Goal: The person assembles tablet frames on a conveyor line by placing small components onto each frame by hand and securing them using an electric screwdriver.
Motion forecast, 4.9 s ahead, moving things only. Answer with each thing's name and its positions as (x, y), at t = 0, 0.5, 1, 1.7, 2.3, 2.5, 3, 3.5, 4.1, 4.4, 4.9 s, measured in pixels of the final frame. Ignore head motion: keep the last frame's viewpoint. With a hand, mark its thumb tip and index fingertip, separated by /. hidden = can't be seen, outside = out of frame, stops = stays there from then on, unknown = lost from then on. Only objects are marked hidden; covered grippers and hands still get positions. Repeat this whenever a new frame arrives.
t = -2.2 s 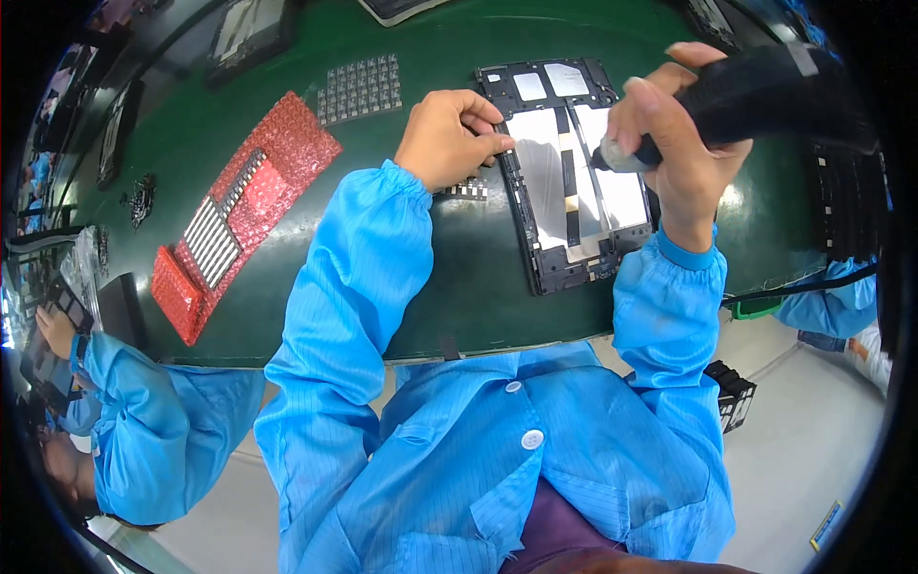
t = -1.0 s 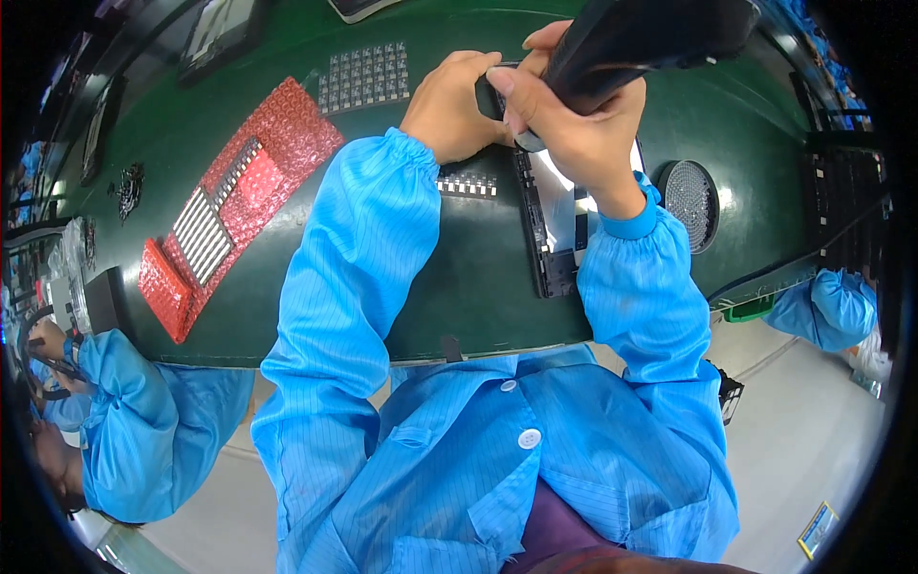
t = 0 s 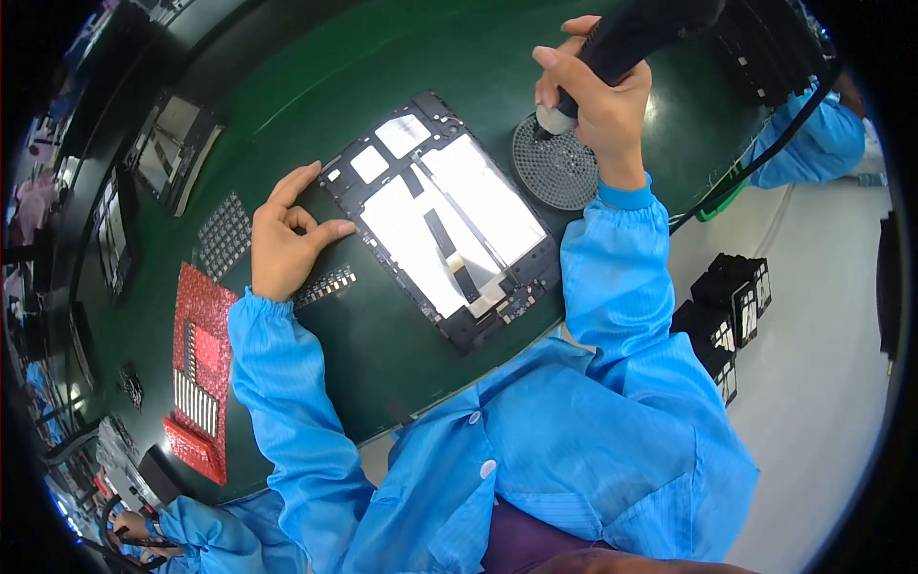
black electric screwdriver: (624, 43) (610, 43) (511, 47) (361, 76) (393, 100) (489, 44) (633, 48) (539, 76) (509, 63) (507, 66) (514, 61)
black tablet frame with silver panels: (438, 222) (438, 222) (438, 222) (438, 222) (438, 222) (438, 222) (357, 184) (163, 99) stops
black tablet frame with silver panels: (172, 151) (172, 151) (172, 151) (172, 151) (172, 151) (172, 151) (172, 151) (172, 151) (108, 212) (88, 222) (168, 224)
left hand: (343, 228)/(322, 170) (346, 226)/(319, 171) (376, 208)/(343, 157) (375, 203)/(347, 159) (376, 206)/(349, 161) (370, 205)/(345, 171) (455, 266)/(441, 228) (213, 159)/(207, 145) (138, 247)/(125, 230) (96, 253)/(85, 248) (183, 291)/(160, 256)
right hand: (545, 57)/(563, 28) (530, 63)/(545, 38) (410, 105)/(416, 27) (303, 170)/(300, 122) (322, 189)/(315, 145) (395, 56)/outside (527, 54)/(553, 23) (453, 119)/(466, 78) (445, 115)/(454, 75) stops

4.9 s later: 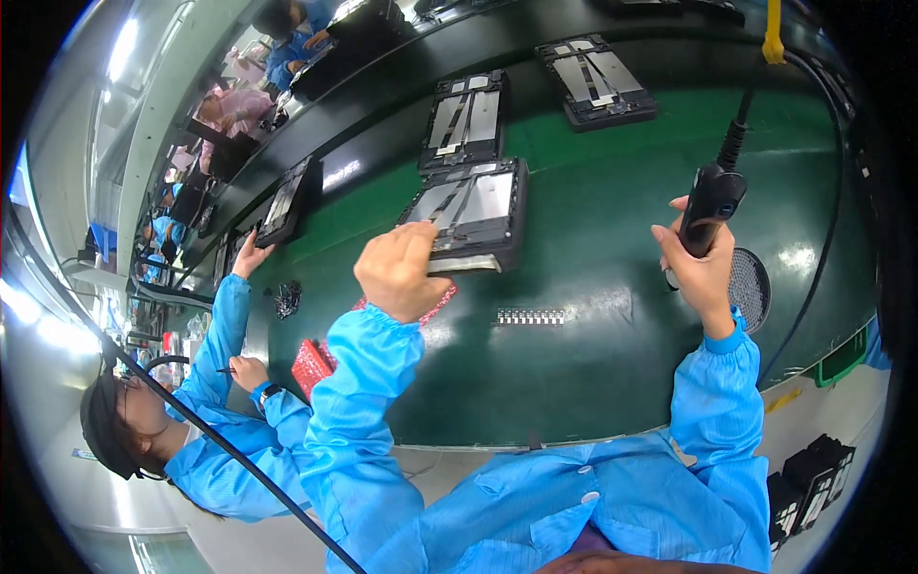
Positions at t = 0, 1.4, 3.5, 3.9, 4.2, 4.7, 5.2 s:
black electric screwdriver: (709, 208) (779, 244) (797, 219) (783, 214) (786, 224) (625, 185) (619, 181)
black tablet frame with silver panels: (466, 212) (628, 296) stops
left hand: (428, 259)/(431, 226) (498, 330)/(489, 309) (559, 278)/(559, 272) (576, 264)/(573, 261) (582, 263)/(575, 257) (583, 265)/(564, 211) (584, 265)/(566, 210)
right hand: (658, 230)/(672, 203) (743, 225)/(758, 200) (735, 207)/(749, 189) (738, 210)/(750, 188) (739, 214)/(753, 192) (566, 217)/(576, 183) (559, 214)/(566, 181)

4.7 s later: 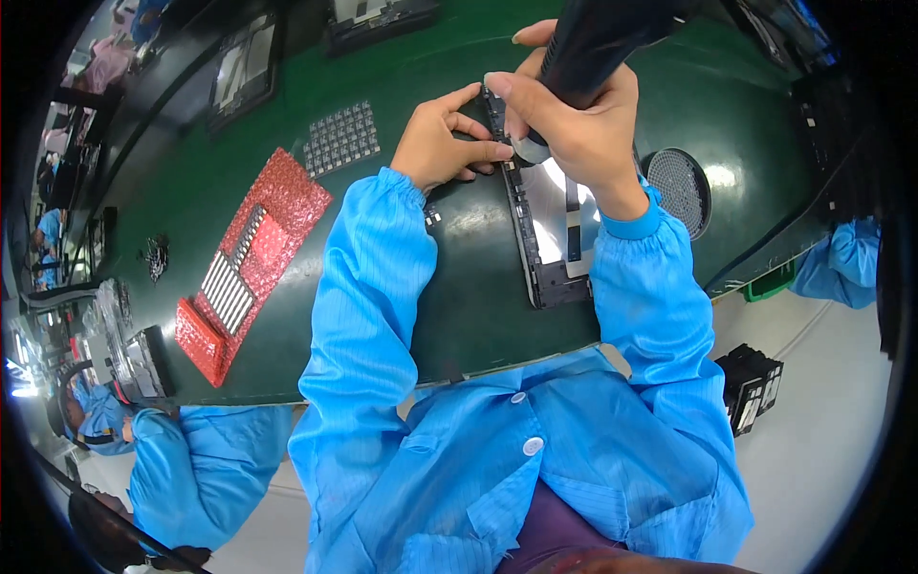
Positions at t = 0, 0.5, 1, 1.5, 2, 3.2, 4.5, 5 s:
black electric screwdriver: (595, 50) (587, 43) (549, 52) (779, 133) (749, 119) (592, 58) (589, 50) (610, 48)
left hand: (507, 157)/(477, 94) (507, 156)/(479, 92) (490, 145)/(485, 103) (502, 157)/(466, 91) (495, 158)/(464, 89) (505, 148)/(490, 107) (322, 199)/(321, 193) (307, 152)/(294, 130)
right hand: (504, 83)/(519, 42) (491, 81)/(503, 39) (455, 112)/(481, 68) (722, 105)/(739, 94) (696, 102)/(712, 92) (502, 80)/(522, 46) (487, 101)/(502, 65) (517, 82)/(531, 34)

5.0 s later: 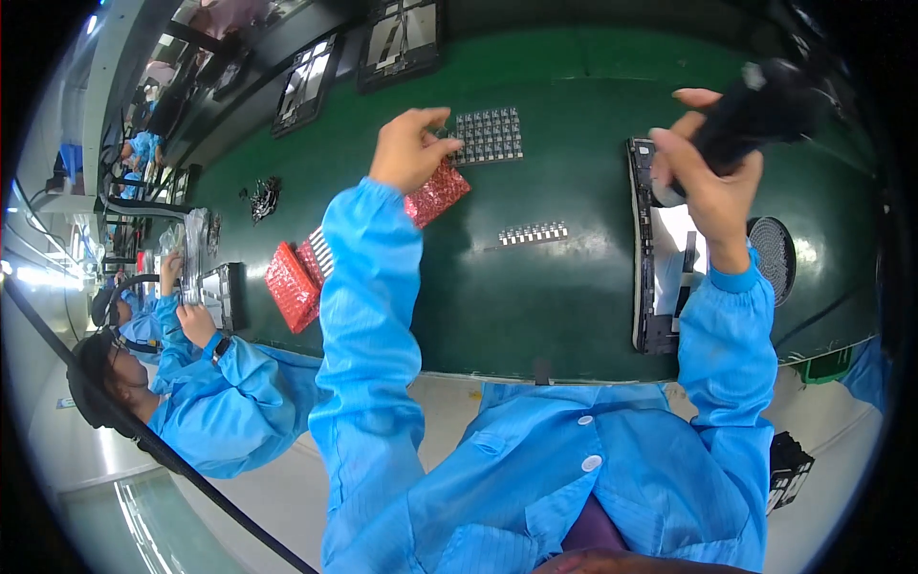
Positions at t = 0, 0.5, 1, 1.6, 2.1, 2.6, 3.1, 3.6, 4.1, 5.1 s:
black electric screwdriver: (739, 122) (870, 237) (840, 230) (849, 242) (817, 289) (798, 283) (809, 291) (787, 281) (768, 259) (833, 206)
grid sheet of small metal parts: (486, 135) (458, 138) (488, 142) stops
left hand: (454, 143)/(445, 119) (438, 129)/(435, 116) (502, 158)/(491, 147) (600, 268)/(599, 259) (639, 291)/(637, 283) (641, 299)/(637, 289) (644, 303)/(643, 295) (645, 293)/(639, 271) (644, 287)/(631, 262) (634, 295)/(619, 271)
right hand: (665, 133)/(681, 94) (835, 209)/(844, 180) (804, 208)/(816, 194) (815, 205)/(830, 196) (758, 288)/(790, 221) (704, 298)/(738, 229) (736, 299)/(768, 230) (685, 299)/(715, 235) (654, 290)/(682, 243) (789, 192)/(801, 178)

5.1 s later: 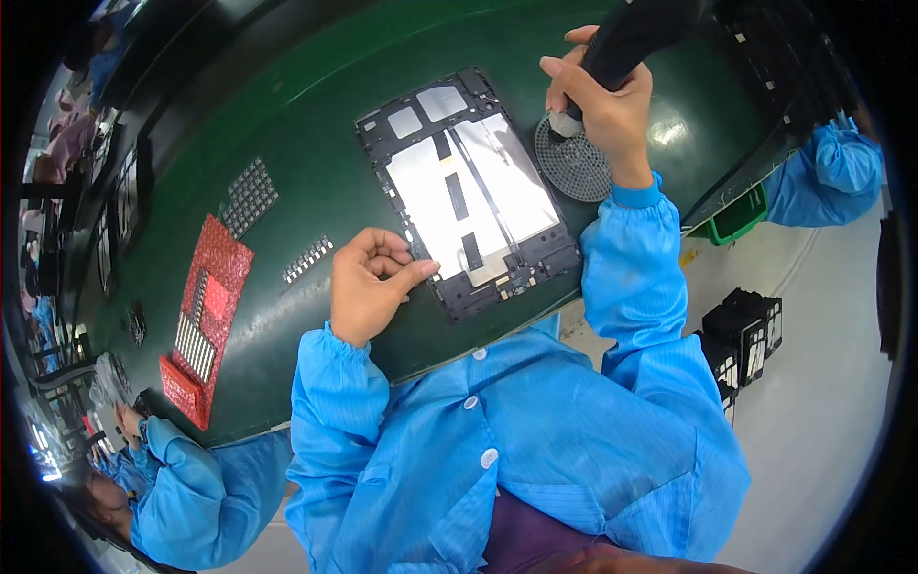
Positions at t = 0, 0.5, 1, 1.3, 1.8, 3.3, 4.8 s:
black electric screwdriver: (624, 46) (623, 47) (630, 70) (461, 76) (444, 78) (542, 89) (696, 24)
black tablet frame with silver panels: (129, 194) (129, 194) (129, 194) (129, 194) (129, 194) (129, 194) (363, 182)
left hand: (431, 266)/(406, 251) (455, 299)/(436, 292) (479, 281)/(490, 260) (474, 283)/(490, 253) (477, 281)/(490, 251) (166, 127)/(162, 137) (325, 285)/(350, 270)
right hand: (550, 65)/(565, 40) (547, 66)/(564, 43) (538, 82)/(550, 25) (369, 172)/(371, 116) (363, 178)/(364, 120) (474, 121)/(489, 78) (592, 40)/outside

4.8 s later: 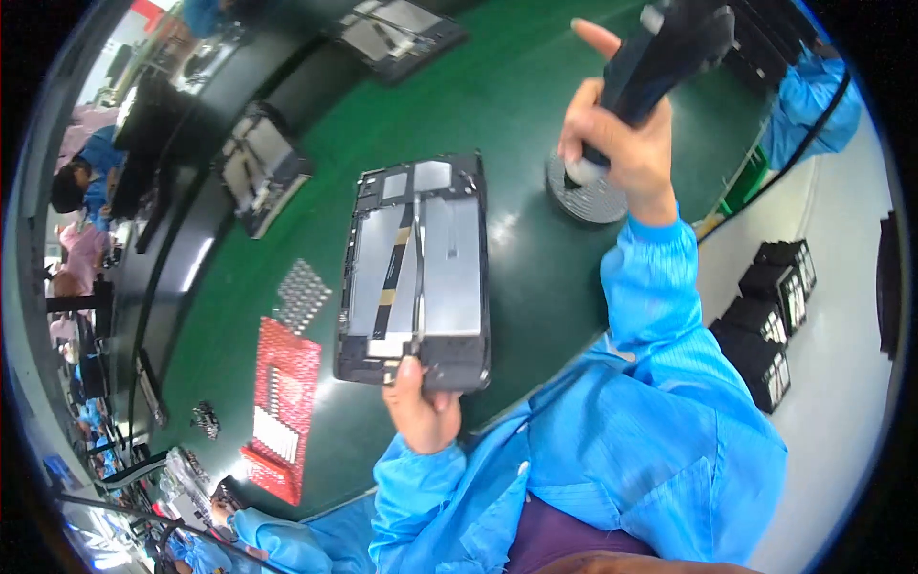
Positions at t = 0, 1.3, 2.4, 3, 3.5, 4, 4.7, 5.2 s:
black electric screwdriver: (653, 65) (608, 88) (630, 115) (613, 129) (585, 147) (453, 180) (406, 185) (438, 188)
black tablet frame with silver panels: (413, 273) (488, 260) (496, 265) stops
left hand: (401, 364)/(419, 347) (555, 351)/(538, 330) (372, 358)/(362, 351) (365, 348)/(354, 347) (433, 270)/(429, 266) (439, 264)/(419, 257) (433, 264)/(409, 249) (442, 255)/(417, 243)
right hand: (572, 119)/(576, 36) (557, 100)/(568, 75) (568, 137)/(571, 87) (560, 145)/(562, 89) (514, 190)/(515, 122) (392, 257)/(380, 198) (366, 260)/(358, 217) (384, 269)/(375, 226)

